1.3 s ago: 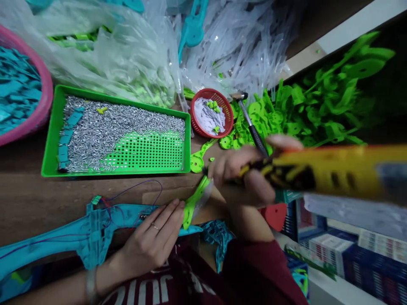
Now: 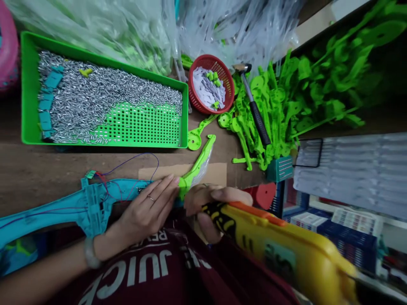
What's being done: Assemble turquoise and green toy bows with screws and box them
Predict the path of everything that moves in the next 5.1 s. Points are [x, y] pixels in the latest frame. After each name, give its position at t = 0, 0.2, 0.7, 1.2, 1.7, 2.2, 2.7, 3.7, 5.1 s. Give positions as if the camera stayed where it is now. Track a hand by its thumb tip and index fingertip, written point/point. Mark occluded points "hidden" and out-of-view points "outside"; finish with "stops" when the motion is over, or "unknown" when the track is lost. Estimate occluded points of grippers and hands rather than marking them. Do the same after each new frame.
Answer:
yellow electric screwdriver: [273, 246] [256, 266] hidden hidden hidden hidden hidden hidden hidden
turquoise bow body with green limbs: [97, 202] [96, 202] [74, 222] [103, 209] [107, 202] [110, 212] [110, 215] [96, 229] [135, 196]
left hand: [169, 204]/[179, 190] [168, 206]/[179, 191] [139, 222]/[157, 202] [72, 189]/[84, 195] [103, 188]/[110, 187] [110, 246]/[114, 230] [121, 218]/[122, 199] [88, 206]/[88, 194] [135, 201]/[142, 198]
right hand: [174, 214]/[212, 191] [179, 230]/[196, 208] [226, 148]/[246, 125] [149, 182]/[151, 165] [163, 170]/[171, 164] [134, 179]/[128, 187] [132, 176]/[134, 181] [99, 209]/[92, 213] [142, 175]/[140, 177]

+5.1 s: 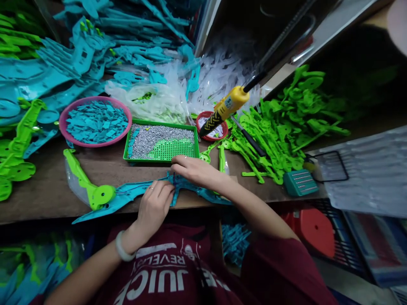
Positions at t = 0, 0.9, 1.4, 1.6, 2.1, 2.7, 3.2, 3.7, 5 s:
turquoise bow body with green limbs: [172, 186] [170, 187] [171, 184] [167, 180] [168, 181] [166, 179] [160, 179] [161, 182] [169, 182]
left hand: [171, 190]/[175, 190] [169, 179]/[169, 179] [170, 186]/[177, 181] [168, 190]/[173, 190] [169, 188]/[174, 178] [166, 189]/[170, 181] [167, 193]/[170, 182] [169, 195]/[170, 188] [170, 190]/[175, 179]
right hand: [176, 171]/[174, 175] [176, 169]/[171, 170] [174, 167]/[174, 167] [176, 167]/[173, 172] [174, 170]/[174, 172] [176, 173]/[176, 176] [170, 175]/[169, 179] [169, 177]/[169, 180] [180, 186]/[177, 180]

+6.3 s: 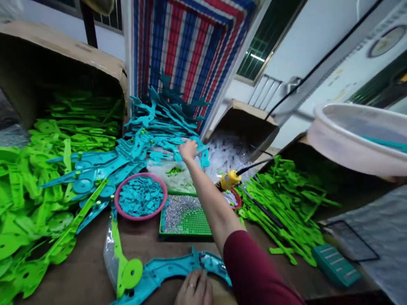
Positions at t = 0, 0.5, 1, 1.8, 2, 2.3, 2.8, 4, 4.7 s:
turquoise bow body with green limbs: [193, 263] [203, 268] [203, 268] [203, 268] [203, 268] [203, 268] [203, 268] [201, 268] [231, 265]
turquoise bow cover shell: hidden hidden [124, 130] [180, 287] [202, 275] [201, 272] [199, 271] [218, 265] [240, 258]
right hand: [177, 146]/[181, 143] [130, 154]/[123, 152] [144, 132]/[141, 136] [197, 268]/[180, 237] [215, 263]/[198, 243] [217, 266]/[200, 246] [214, 270]/[204, 250] [279, 285]/[266, 281] [276, 294]/[269, 287]

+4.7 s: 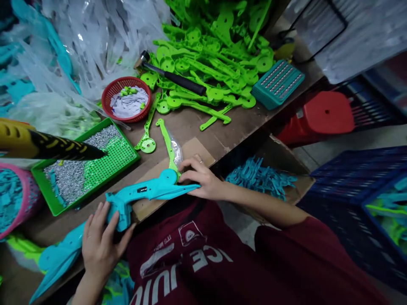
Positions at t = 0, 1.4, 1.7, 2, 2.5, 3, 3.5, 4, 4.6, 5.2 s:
turquoise bow body with green limbs: [121, 210] [174, 166] [104, 230] [110, 222] [123, 210] [145, 177] [137, 184] [131, 194] [127, 203] [124, 207]
turquoise bow cover shell: [120, 204] [151, 204] [95, 230] [100, 222] [122, 206] [142, 179] [135, 185] [130, 193] [126, 201] [123, 204]

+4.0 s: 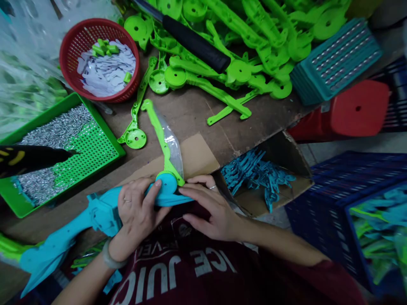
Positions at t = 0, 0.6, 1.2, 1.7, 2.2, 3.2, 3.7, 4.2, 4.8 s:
yellow electric screwdriver: [27, 159] [27, 159] [27, 159] [27, 159] outside outside outside hidden outside
turquoise bow body with green limbs: [105, 216] [102, 222] [100, 222] [116, 212] [112, 226] [108, 216] [110, 214] [106, 216] [97, 224]
turquoise bow cover shell: [105, 212] [102, 217] [100, 217] [115, 208] [110, 223] [105, 212] [107, 211] [103, 212] [94, 220]
left hand: [169, 197]/[161, 178] [166, 195]/[162, 179] [169, 195]/[160, 179] [164, 207]/[166, 189] [102, 191]/[90, 168] [106, 244]/[112, 225] [110, 243]/[121, 228] [108, 242]/[117, 223] [101, 241]/[102, 226]
right hand: [186, 216]/[179, 192] [181, 220]/[174, 195] [180, 213]/[175, 202] [75, 201]/[9, 139] unknown

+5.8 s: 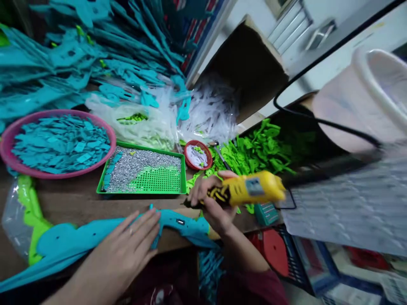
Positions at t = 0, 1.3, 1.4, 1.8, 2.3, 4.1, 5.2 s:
yellow electric screwdriver: [242, 190] [202, 147] [202, 146] [200, 141] [196, 137] [236, 224] [249, 163]
turquoise bow body with green limbs: [156, 224] [159, 225] [159, 225] [164, 233] [167, 235] [163, 231] [156, 227]
turquoise bow cover shell: [156, 219] [158, 222] [158, 222] [164, 234] [167, 235] [163, 227] [156, 222]
left hand: [157, 243]/[164, 224] [157, 201]/[162, 205] [161, 203]/[166, 207] [184, 221]/[186, 224] [189, 224]/[190, 225] [171, 231]/[174, 221] [185, 237]/[188, 234]
right hand: [203, 205]/[208, 180] [186, 151]/[189, 146] [186, 151]/[189, 146] [180, 148]/[184, 145] [177, 147]/[181, 142] [220, 236]/[219, 207] [220, 166]/[225, 160]

